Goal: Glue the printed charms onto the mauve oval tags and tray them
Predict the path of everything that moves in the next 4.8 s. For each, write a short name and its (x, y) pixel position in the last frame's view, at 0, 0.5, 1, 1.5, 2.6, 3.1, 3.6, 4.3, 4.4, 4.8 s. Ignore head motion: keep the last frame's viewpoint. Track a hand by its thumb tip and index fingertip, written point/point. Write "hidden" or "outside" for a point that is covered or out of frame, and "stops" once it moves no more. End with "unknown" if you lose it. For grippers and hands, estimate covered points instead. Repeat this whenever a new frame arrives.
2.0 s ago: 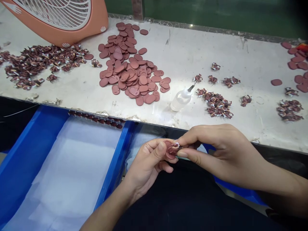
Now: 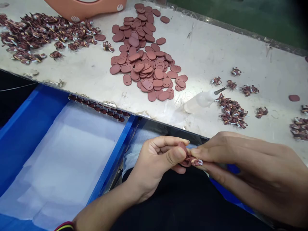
mauve oval tag: (183, 153) (185, 154) (192, 167) (179, 154) (173, 130) (142, 128) (119, 122) hidden hidden hidden
brown and white printed charm: (195, 162) (194, 161) (210, 188) (187, 162) (170, 138) (138, 137) (117, 125) hidden hidden hidden
brown and white printed charm: outside outside outside outside outside outside outside outside outside (279, 11)
left hand: (188, 148)/(190, 145) (189, 148)/(191, 147) (201, 173)/(199, 158) (175, 145)/(186, 150) (158, 138)/(161, 139) (137, 133)/(137, 137) (122, 123)/(120, 123) (122, 123)/(121, 124) (115, 120)/(115, 122) (116, 110)/(110, 102)
right hand: (204, 163)/(197, 163) (203, 164)/(196, 164) (223, 190)/(204, 179) (195, 169)/(188, 159) (178, 141)/(174, 138) (154, 148)/(148, 145) (169, 153)/(166, 152) (238, 99)/(241, 91) (273, 49)/(273, 50) (259, 29)/(266, 25)

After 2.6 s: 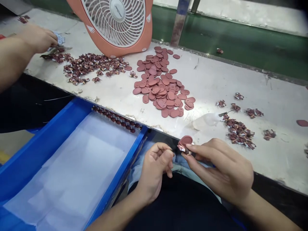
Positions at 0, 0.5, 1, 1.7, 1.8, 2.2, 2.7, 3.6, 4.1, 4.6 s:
mauve oval tag: (186, 142) (158, 138) (131, 132) hidden hidden hidden hidden hidden hidden hidden
brown and white printed charm: (183, 149) (154, 146) (129, 135) hidden hidden hidden hidden hidden hidden hidden
mauve oval tag: (174, 113) (174, 113) (174, 113) (174, 113) (174, 113) (174, 113) (169, 111) (164, 110) (173, 116) (184, 123)
brown and white printed charm: (220, 51) (220, 51) (220, 51) (220, 51) (220, 51) (272, 53) (262, 58) (182, 36) (184, 40) outside
left hand: (173, 148)/(174, 150) (155, 142)/(153, 146) (134, 133)/(132, 133) (134, 133)/(133, 134) (129, 130)/(128, 131) (136, 122)/(133, 115) (174, 115)/(175, 112) (156, 113)/(163, 110) unknown
right hand: (189, 153)/(187, 149) (167, 157)/(164, 153) (181, 164)/(178, 162) (243, 120)/(245, 114) (269, 82)/(270, 82) (258, 62)/(265, 59) (251, 59)/(251, 60) (179, 42)/(181, 39) (180, 44)/(181, 42) (281, 73)/(265, 74)

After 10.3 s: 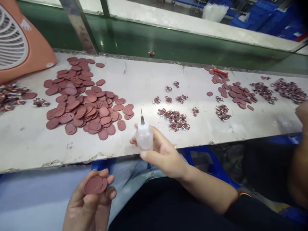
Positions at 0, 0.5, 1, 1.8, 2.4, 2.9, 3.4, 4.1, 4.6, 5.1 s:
mauve oval tag: (95, 185) (100, 182) (105, 182) (132, 187) (137, 194) (136, 190) (135, 192) (130, 196) (128, 203) (126, 190)
brown and white printed charm: hidden hidden (172, 106) (164, 159) (142, 191) (139, 192) (138, 195) (138, 204) (141, 219) (131, 195)
left hand: (98, 185)/(94, 174) (100, 181)/(97, 171) (105, 181)/(103, 169) (128, 186)/(136, 172) (133, 191)/(147, 183) (133, 188)/(144, 183) (133, 190)/(144, 186) (131, 200)/(137, 185) (129, 214)/(135, 189) (125, 190)/(134, 179)
right hand: (140, 153)/(137, 128) (171, 116)/(167, 111) (171, 109)/(175, 108) (167, 164)/(158, 160) (146, 195)/(140, 199) (144, 195)/(139, 198) (144, 195)/(136, 206) (147, 201)/(138, 206) (151, 207)/(133, 215) (136, 196)/(128, 203)

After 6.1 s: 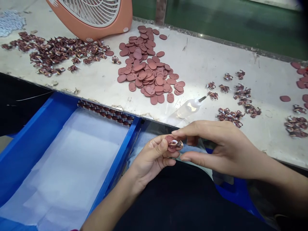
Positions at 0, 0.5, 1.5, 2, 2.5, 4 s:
mauve oval tag: (171, 143) (165, 139) (108, 119) (73, 111) (72, 110) hidden
brown and white printed charm: (176, 144) (170, 141) (105, 124) (70, 113) hidden hidden
translucent needle-tip glue bottle: (188, 108) (188, 108) (188, 108) (188, 108) (188, 108) (204, 115)
left hand: (169, 140)/(176, 140) (160, 134)/(171, 136) (104, 120)/(107, 122) (74, 110)/(69, 109) (77, 109)/(70, 109) (175, 125)/(161, 128)
right hand: (181, 155)/(173, 140) (172, 144)/(166, 138) (140, 159)/(135, 157) (159, 147)/(153, 148) (162, 143)/(156, 144) (179, 126)/(185, 119)

